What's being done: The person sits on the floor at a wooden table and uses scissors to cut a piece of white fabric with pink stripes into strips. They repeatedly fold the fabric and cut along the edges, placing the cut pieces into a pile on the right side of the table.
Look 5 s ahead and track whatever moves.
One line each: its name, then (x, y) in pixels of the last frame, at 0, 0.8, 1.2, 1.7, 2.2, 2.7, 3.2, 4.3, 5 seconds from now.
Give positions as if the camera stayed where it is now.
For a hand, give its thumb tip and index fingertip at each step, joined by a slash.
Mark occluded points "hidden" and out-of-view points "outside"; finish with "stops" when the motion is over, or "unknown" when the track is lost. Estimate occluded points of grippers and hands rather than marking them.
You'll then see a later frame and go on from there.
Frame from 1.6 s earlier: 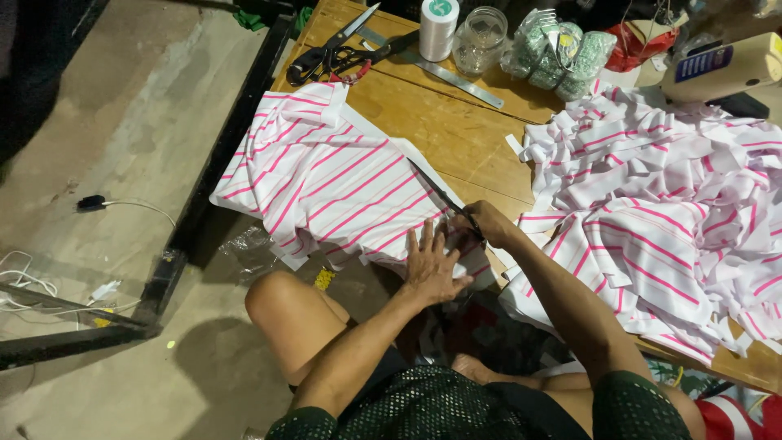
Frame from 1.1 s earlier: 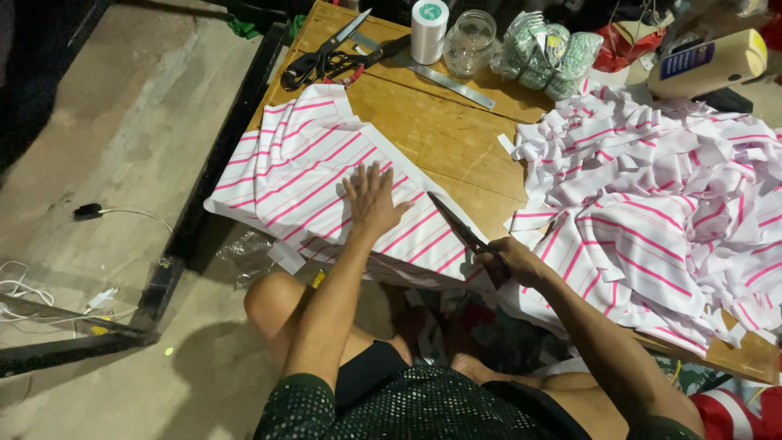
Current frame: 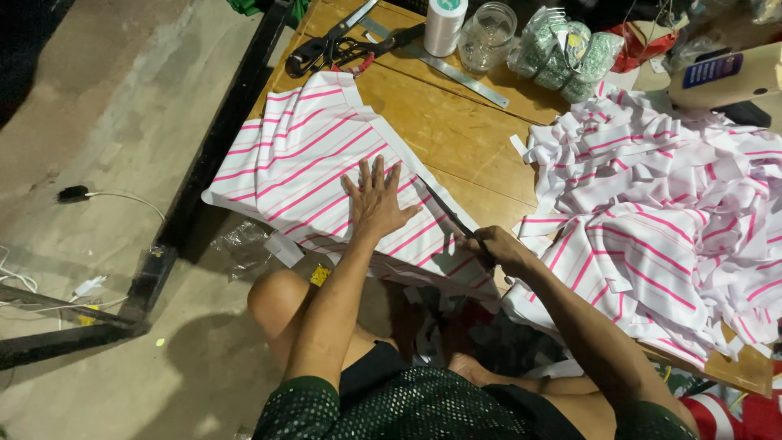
black tailor's scissors: (464, 229) (449, 209) (440, 199) (426, 182) (418, 172) (439, 178) (452, 198) (467, 222) (454, 207)
white fabric piece with pink stripes: (342, 183) (342, 184) (343, 185) (342, 184) (340, 182) (342, 185) (357, 198) (368, 208) (366, 208)
left hand: (418, 209)/(396, 166) (418, 211)/(395, 166) (418, 211)/(396, 165) (413, 214)/(396, 168) (412, 215)/(398, 169) (408, 204)/(384, 166) (428, 224)/(420, 198) (422, 212)/(399, 168) (421, 213)/(399, 169)
right hand: (458, 247)/(474, 256) (445, 227)/(460, 235) (431, 213)/(448, 222) (418, 199)/(432, 207) (416, 185)/(429, 195) (439, 212)/(451, 211) (447, 228)/(460, 221) (459, 240)/(476, 248) (444, 222)/(461, 231)

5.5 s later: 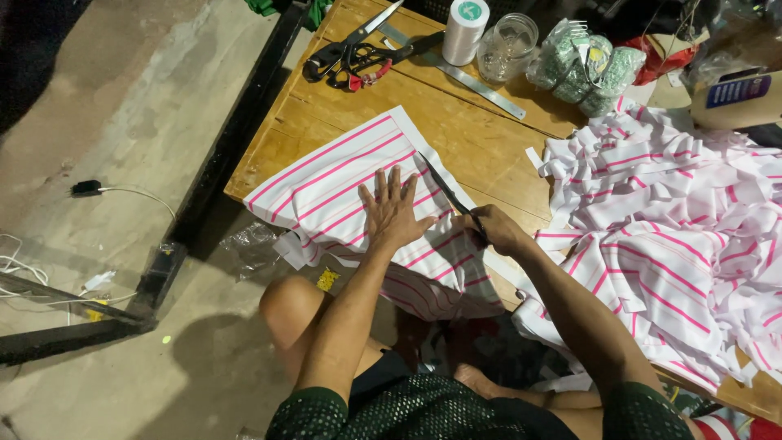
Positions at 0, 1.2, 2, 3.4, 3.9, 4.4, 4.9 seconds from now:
black tailor's scissors: (461, 207) (438, 178) (428, 160) (423, 147) (422, 139) (427, 131) (425, 230)
left hand: (434, 221)/(413, 176) (432, 223)/(413, 176) (433, 220)/(412, 184) (428, 220)/(410, 185) (426, 218)/(407, 190) (425, 218)/(407, 191) (392, 187)/(387, 169)
right hand: (452, 221)/(466, 236) (433, 190)/(443, 198) (426, 174)/(435, 182) (416, 159)/(431, 170) (416, 154)/(431, 164) (418, 147)/(432, 158) (440, 258)/(443, 249)

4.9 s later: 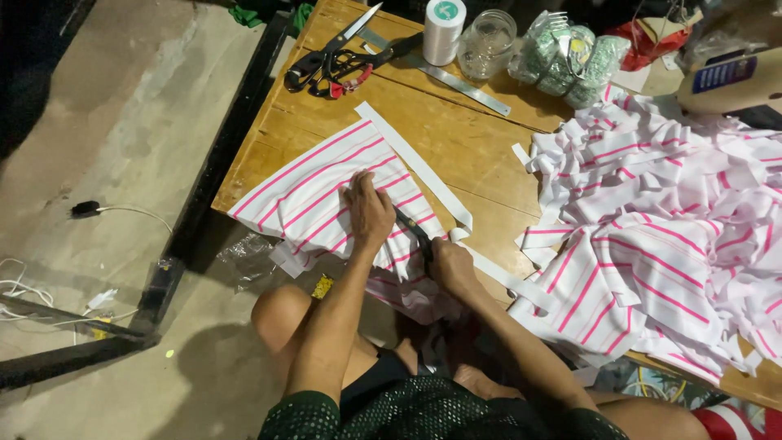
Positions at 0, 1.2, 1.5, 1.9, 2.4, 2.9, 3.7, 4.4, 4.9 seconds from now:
black tailor's scissors: (418, 232) (383, 200) (408, 194) (429, 186) (485, 187) (452, 223) (452, 228) (424, 205) (412, 211)
white fabric piece with pink stripes: (354, 214) (390, 210) (390, 210) (390, 219) (408, 217) (379, 199) (380, 190) (359, 183) (356, 182)
long white fabric strip: (461, 227) outside hidden hidden hidden hidden hidden hidden hidden
left hand: (380, 193)/(375, 175) (664, 108)/(695, 54) (508, 216)/(511, 213) (447, 293)/(466, 290) (457, 202)/(453, 175) (363, 169)/(361, 150) (416, 164)/(400, 137) (333, 124)/(308, 106) (351, 156)/(341, 135)
right hand: (435, 259)/(437, 251) (421, 245)/(424, 246) (443, 222)/(446, 228) (450, 202)/(452, 200) (473, 227)/(486, 228) (463, 256)/(471, 248) (451, 262)/(464, 257) (439, 231)/(442, 218) (420, 238)/(427, 226)

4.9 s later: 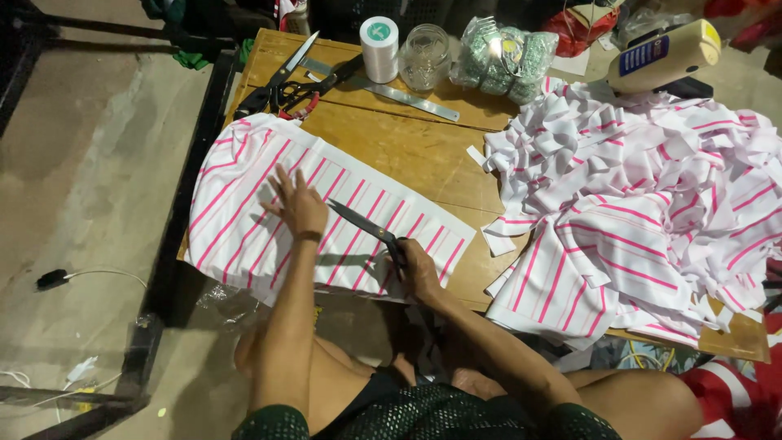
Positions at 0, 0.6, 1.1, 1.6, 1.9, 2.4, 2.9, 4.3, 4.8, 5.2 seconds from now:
black tailor's scissors: (378, 232) (491, 270) (497, 279) (487, 272) (488, 270) (473, 265) (463, 261) (440, 249) (435, 243) (432, 241)
white fabric piece with pink stripes: (318, 214) (306, 219) (311, 221) (303, 229) (298, 228) (294, 229) (299, 232) (295, 237) stops
left hand: (310, 189)/(297, 170) (372, 242)/(348, 208) (420, 256)/(380, 224) (427, 263)/(383, 228) (427, 266)/(383, 228) (432, 271)/(385, 230) (439, 278)/(390, 234) (443, 303)/(412, 249) (455, 302)/(417, 252) (455, 304)/(420, 259)
right hand: (391, 258)/(395, 245) (502, 303)/(515, 302) (509, 314)/(522, 312) (499, 303)/(515, 305) (504, 295)/(516, 301) (485, 294)/(500, 300) (476, 291)/(489, 295) (447, 273)/(464, 280) (438, 265)/(455, 270) (441, 260)/(454, 268)

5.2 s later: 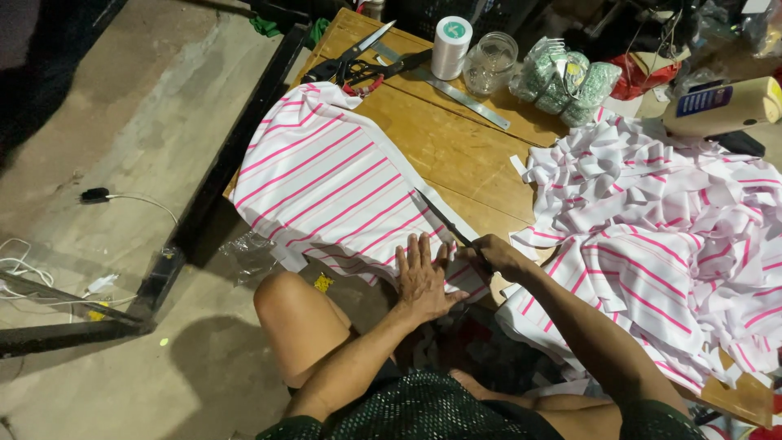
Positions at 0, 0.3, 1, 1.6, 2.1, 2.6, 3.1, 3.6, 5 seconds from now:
black tailor's scissors: (457, 233) (453, 229) (439, 216) (441, 214) (435, 208) (426, 198) (460, 209) (472, 215) (470, 248)
white fabric piece with pink stripes: (345, 194) (344, 195) (343, 199) (345, 199) (346, 199) (346, 200) (351, 199) (369, 209) (370, 215)
left hand: (468, 295)/(443, 247) (466, 297)/(441, 265) (457, 303)/(444, 273) (446, 308)/(436, 286) (443, 306)/(443, 284) (443, 308)/(438, 270) (473, 319)/(467, 276) (442, 261)/(437, 267) (417, 238)/(397, 197)
right hand: (463, 253)/(473, 264) (451, 250)/(464, 261) (435, 236)/(449, 244) (450, 233)/(452, 242) (437, 226)/(443, 233) (433, 215)/(437, 229) (453, 240)/(466, 250) (458, 251)/(467, 250) (468, 274)/(483, 287)

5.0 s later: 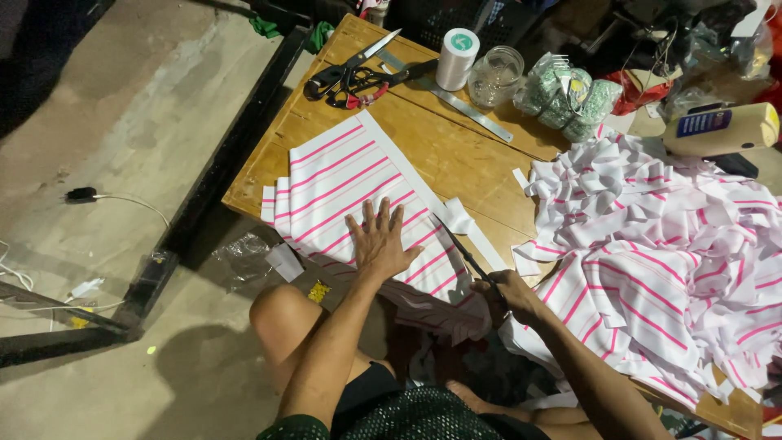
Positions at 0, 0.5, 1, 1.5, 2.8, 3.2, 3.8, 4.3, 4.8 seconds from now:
black tailor's scissors: (472, 262) (464, 252) (456, 240) (450, 231) (431, 206) (426, 204) (449, 252) (445, 242) (441, 240)
white fabric piece with pink stripes: (373, 226) (370, 226) (371, 227) (369, 228) (368, 224) (372, 226) (391, 253) stops
left hand: (419, 251)/(400, 208) (420, 253)/(401, 208) (422, 255)/(404, 213) (422, 256)/(406, 215) (421, 258)/(409, 216) (423, 261)/(410, 226) (414, 233)/(395, 195) stops
right hand: (470, 288)/(484, 300) (462, 275)/(478, 286) (460, 264)/(470, 275) (445, 252)/(457, 263) (428, 225)/(438, 232) (421, 221)/(431, 229) (461, 281)/(465, 291) (442, 266)/(453, 275) (435, 261)/(449, 271)

